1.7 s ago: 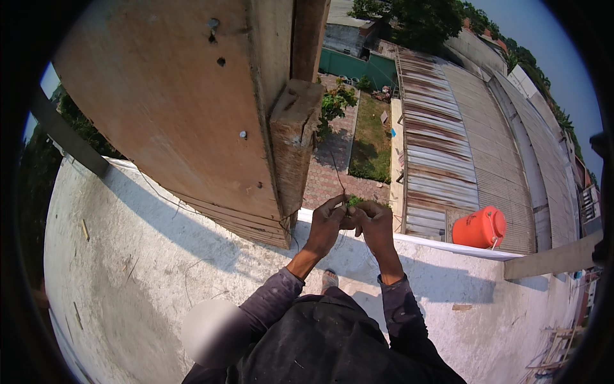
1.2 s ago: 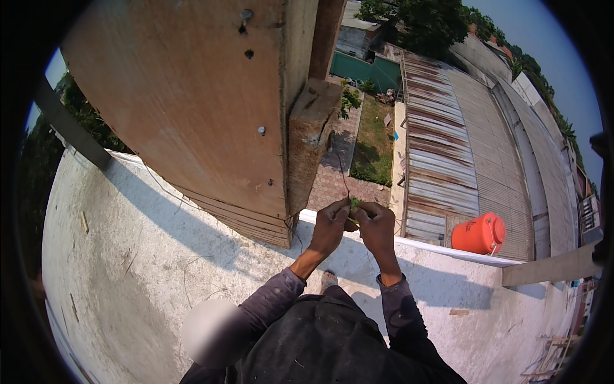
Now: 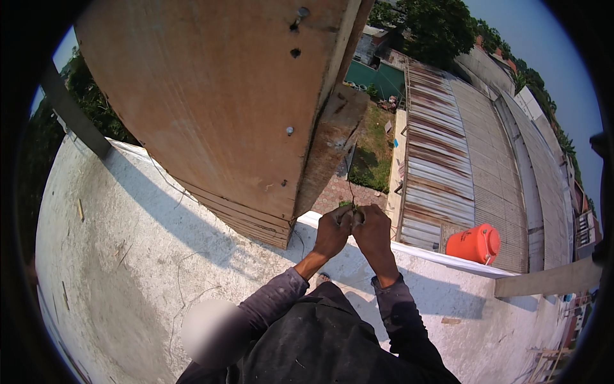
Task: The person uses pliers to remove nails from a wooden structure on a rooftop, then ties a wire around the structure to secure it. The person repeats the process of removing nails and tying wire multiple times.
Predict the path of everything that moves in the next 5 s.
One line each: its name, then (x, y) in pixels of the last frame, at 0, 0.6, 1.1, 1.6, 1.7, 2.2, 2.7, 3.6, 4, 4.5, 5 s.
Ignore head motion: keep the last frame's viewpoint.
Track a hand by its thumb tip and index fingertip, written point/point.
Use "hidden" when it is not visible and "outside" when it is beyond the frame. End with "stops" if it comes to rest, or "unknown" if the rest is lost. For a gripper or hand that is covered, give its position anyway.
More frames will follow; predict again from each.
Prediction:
thin metal tie wire: (352, 196) (351, 196) (351, 192) (352, 197) (353, 194) (347, 198) (349, 197) (348, 200) (338, 200) (329, 203) (330, 215)
left hand: (349, 214)/(355, 210) (348, 214)/(353, 208) (353, 211)/(346, 200) (351, 214)/(348, 201) (353, 214)/(350, 199) (346, 214)/(346, 205) (350, 213)/(350, 205) (346, 206)/(348, 214) (338, 209)/(342, 218) (327, 210)/(336, 217) (319, 232)/(324, 225)
right hand: (356, 213)/(359, 211) (353, 216)/(357, 214) (353, 206)/(357, 205) (359, 219)/(361, 213) (356, 218)/(357, 212) (385, 241)/(388, 236) (357, 214)/(358, 213) (344, 243)/(333, 245) (332, 251)/(324, 253) (364, 263)/(356, 267) (326, 243)/(326, 233)

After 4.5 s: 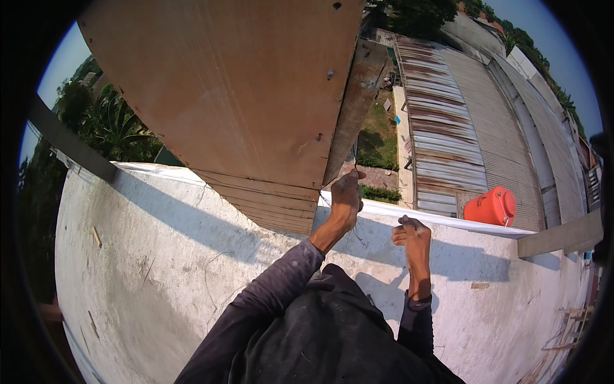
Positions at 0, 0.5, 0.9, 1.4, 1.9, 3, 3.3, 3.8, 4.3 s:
thin metal tie wire: (355, 165) (358, 176) (361, 173) (209, 184) (202, 212) (279, 132) (234, 139) (240, 146) (230, 148)
left hand: (354, 172)/(363, 178) (351, 193)/(354, 188) (248, 194)/(256, 189) (232, 215)/(237, 212) (218, 236)/(227, 235) (185, 182)/(197, 181) (190, 94)/(196, 98) (220, 87)/(220, 84) (215, 89)/(214, 89)
right hand: (398, 218)/(390, 225) (359, 203)/(357, 195) (365, 203)/(361, 196) (408, 182)/(404, 177) (426, 168)/(419, 167) (356, 183)/(354, 186) (355, 184)/(351, 186) (344, 179)/(344, 184) (333, 176)/(337, 181)

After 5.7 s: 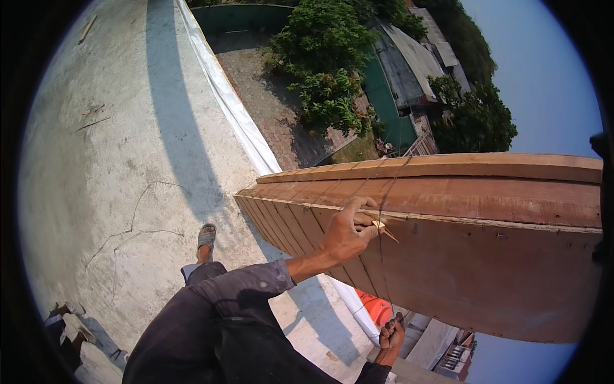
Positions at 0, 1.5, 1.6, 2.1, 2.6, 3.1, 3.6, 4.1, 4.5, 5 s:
thin metal tie wire: (380, 230) (405, 235) (410, 236) (408, 235) (416, 243) (418, 249) (399, 244) (391, 240) (358, 245) (400, 298)
left hand: (378, 228)/(372, 205) (390, 234)/(378, 230) (390, 234)/(378, 230) (384, 232)/(375, 218) (417, 153)/(413, 150) (422, 157)/(426, 160) (422, 154)/(424, 151) (419, 155)/(419, 153) (352, 261)/(351, 256) (405, 307)/(404, 303)
right hand: (398, 319)/(399, 318) (397, 325)/(398, 321) (398, 327)/(399, 322) (392, 322)/(393, 319) (392, 317)/(392, 318) (393, 324)/(393, 321) (389, 323)/(390, 319) (388, 324)/(390, 320) (394, 321)/(393, 317) (413, 322)/(401, 321)

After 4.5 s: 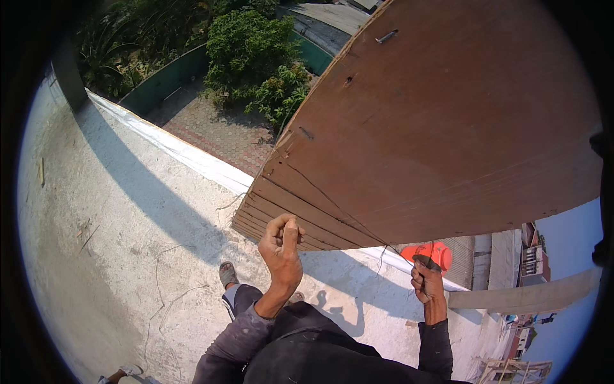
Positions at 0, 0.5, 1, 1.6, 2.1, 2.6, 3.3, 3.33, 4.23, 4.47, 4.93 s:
thin metal tie wire: (331, 202) (394, 231) (417, 234) (419, 230) (408, 220) (407, 202) (397, 199) (397, 197) (419, 206) (404, 213) (426, 234)
left hand: (292, 216)/(295, 212) (411, 240)/(410, 236) (421, 236)/(420, 234) (426, 239)/(421, 237) (423, 245)/(421, 247) (421, 249)/(415, 255) (411, 273)/(408, 276) (413, 272)/(409, 275) (413, 252)/(412, 256) (416, 244)/(411, 244) (428, 239)/(423, 239)
right hand: (417, 262)/(416, 258) (441, 252)/(427, 257) (431, 265)/(424, 273) (413, 271)/(406, 270) (406, 282)/(399, 280) (445, 225)/(435, 236) (419, 152)/(410, 158) (419, 153)/(409, 157) (427, 175)/(424, 166) (436, 226)/(434, 224) (428, 255)/(437, 249)

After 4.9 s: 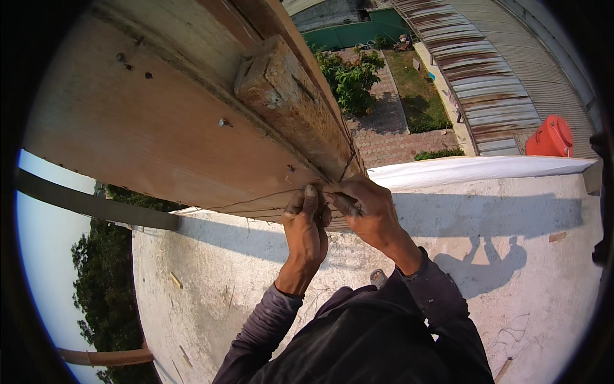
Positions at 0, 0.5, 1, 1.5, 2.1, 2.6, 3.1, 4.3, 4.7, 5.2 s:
thin metal tie wire: (273, 195) (271, 196) (274, 193) (271, 232) (214, 282) (159, 265) (162, 251) (304, 215) (304, 192) (290, 197)
left hand: (310, 187)/(320, 186) (311, 188)/(321, 188) (313, 190)/(323, 196) (307, 257)/(319, 255) (244, 341)/(249, 345) (167, 310)/(167, 312) (166, 302)/(166, 301) (349, 216)/(356, 215) (346, 170)/(358, 174) (350, 170)/(363, 182)
right hand: (333, 203)/(337, 189) (347, 196)/(345, 188) (339, 183)/(334, 185) (430, 132)/(431, 146) (442, 73)/(445, 81) (451, 74)/(462, 86) (457, 73)/(463, 81) (371, 164)/(368, 173) (370, 178)/(363, 188) (362, 205)/(357, 196)

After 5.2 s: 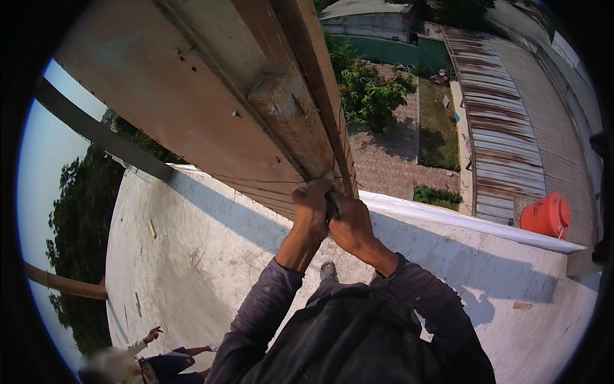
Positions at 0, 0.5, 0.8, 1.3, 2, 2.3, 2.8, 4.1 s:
thin metal tie wire: (273, 181) (277, 182) (286, 181) (330, 153) (328, 155) (328, 159) (330, 166) (323, 158)
left hand: (328, 176)/(335, 188) (326, 179)/(334, 187) (323, 185)/(327, 189) (312, 181)/(316, 191) (311, 182)/(309, 191) (316, 184)/(321, 188) (316, 183)/(317, 193) (311, 194)/(305, 196)
right hand: (329, 207)/(328, 199) (339, 196)/(336, 177) (340, 193)/(339, 180) (327, 192)/(332, 180) (321, 181)/(328, 176) (322, 186)/(329, 180) (327, 175)/(336, 168) (333, 95)/(328, 98)

